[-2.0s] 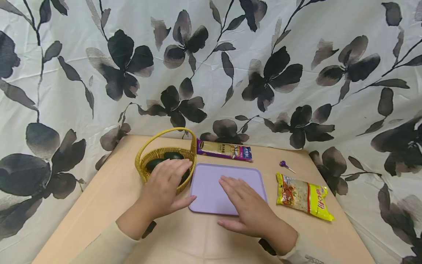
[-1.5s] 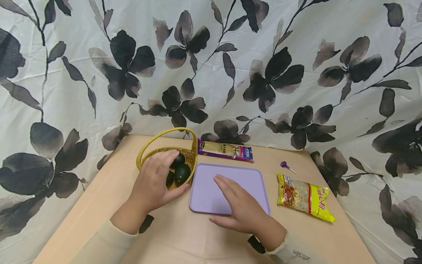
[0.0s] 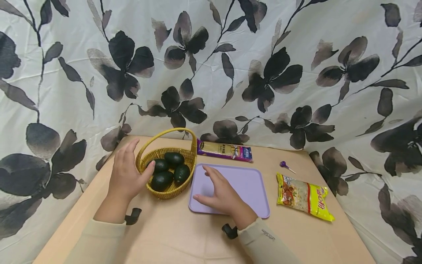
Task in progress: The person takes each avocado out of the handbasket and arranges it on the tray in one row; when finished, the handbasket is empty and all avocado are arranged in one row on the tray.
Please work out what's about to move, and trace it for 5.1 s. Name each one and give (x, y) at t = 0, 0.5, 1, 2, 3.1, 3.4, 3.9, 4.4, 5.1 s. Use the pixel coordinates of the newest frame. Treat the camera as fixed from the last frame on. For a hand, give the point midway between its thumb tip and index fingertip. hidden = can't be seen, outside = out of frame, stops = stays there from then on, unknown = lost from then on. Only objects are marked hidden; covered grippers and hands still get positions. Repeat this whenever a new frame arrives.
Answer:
left hand: (142, 152) (138, 155) (136, 159) (136, 166) stops
right hand: (196, 181) (191, 178) (185, 173) (177, 165) (169, 167) (168, 170) (170, 171) (168, 169) (169, 165)

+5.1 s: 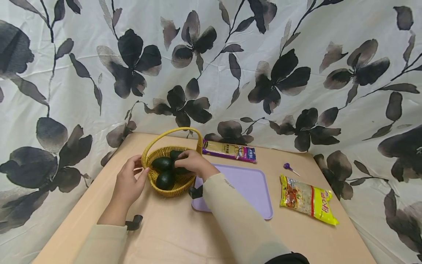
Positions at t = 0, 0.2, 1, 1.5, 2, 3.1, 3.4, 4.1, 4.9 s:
dark green avocado: (182, 169) (182, 168) (187, 165) (198, 164) (208, 169) (207, 182) (205, 184) stops
right hand: (174, 163) (174, 161) (180, 158) (194, 158) (204, 162) (201, 175) stops

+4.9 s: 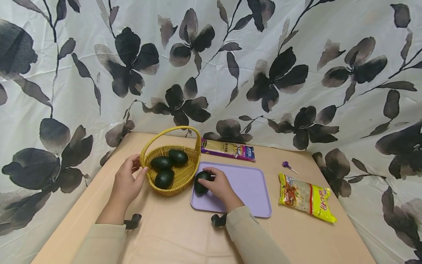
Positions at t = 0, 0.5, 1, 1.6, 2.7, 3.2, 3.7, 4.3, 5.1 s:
dark green avocado: (202, 183) (201, 183) (191, 186) stops
right hand: (199, 175) (198, 174) (199, 169) (193, 165) (174, 164) (167, 164) (162, 168) (156, 170) (157, 177)

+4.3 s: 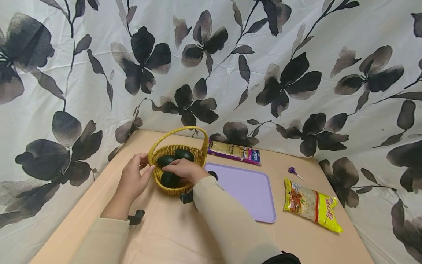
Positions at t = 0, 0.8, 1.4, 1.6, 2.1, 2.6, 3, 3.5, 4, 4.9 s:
dark green avocado: (170, 180) (174, 181) (176, 181) (176, 180) (180, 173) (190, 169) (199, 168) (206, 169) (214, 171) (225, 178)
right hand: (163, 169) (164, 175) (165, 172) (166, 170) (170, 163) (179, 160) (190, 158) (200, 161) (208, 164) (221, 170)

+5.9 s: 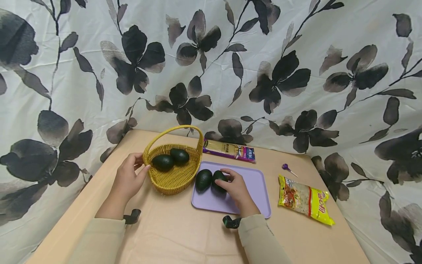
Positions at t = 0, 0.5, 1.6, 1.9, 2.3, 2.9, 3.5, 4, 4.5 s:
right hand: (217, 176) (215, 176) (225, 171) (224, 169) (220, 165) (210, 162) (200, 157) (193, 153) (188, 152)

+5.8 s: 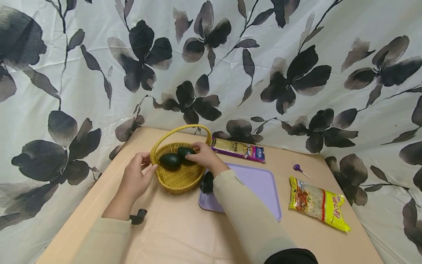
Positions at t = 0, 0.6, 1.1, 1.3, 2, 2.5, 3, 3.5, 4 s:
dark green avocado: (186, 155) (185, 157) (180, 159) (179, 159) (178, 163) (179, 164) (180, 164) (182, 160) (189, 158)
right hand: (186, 151) (182, 155) (176, 158) (175, 159) (175, 163) (175, 163) (175, 164) (176, 157) (180, 155)

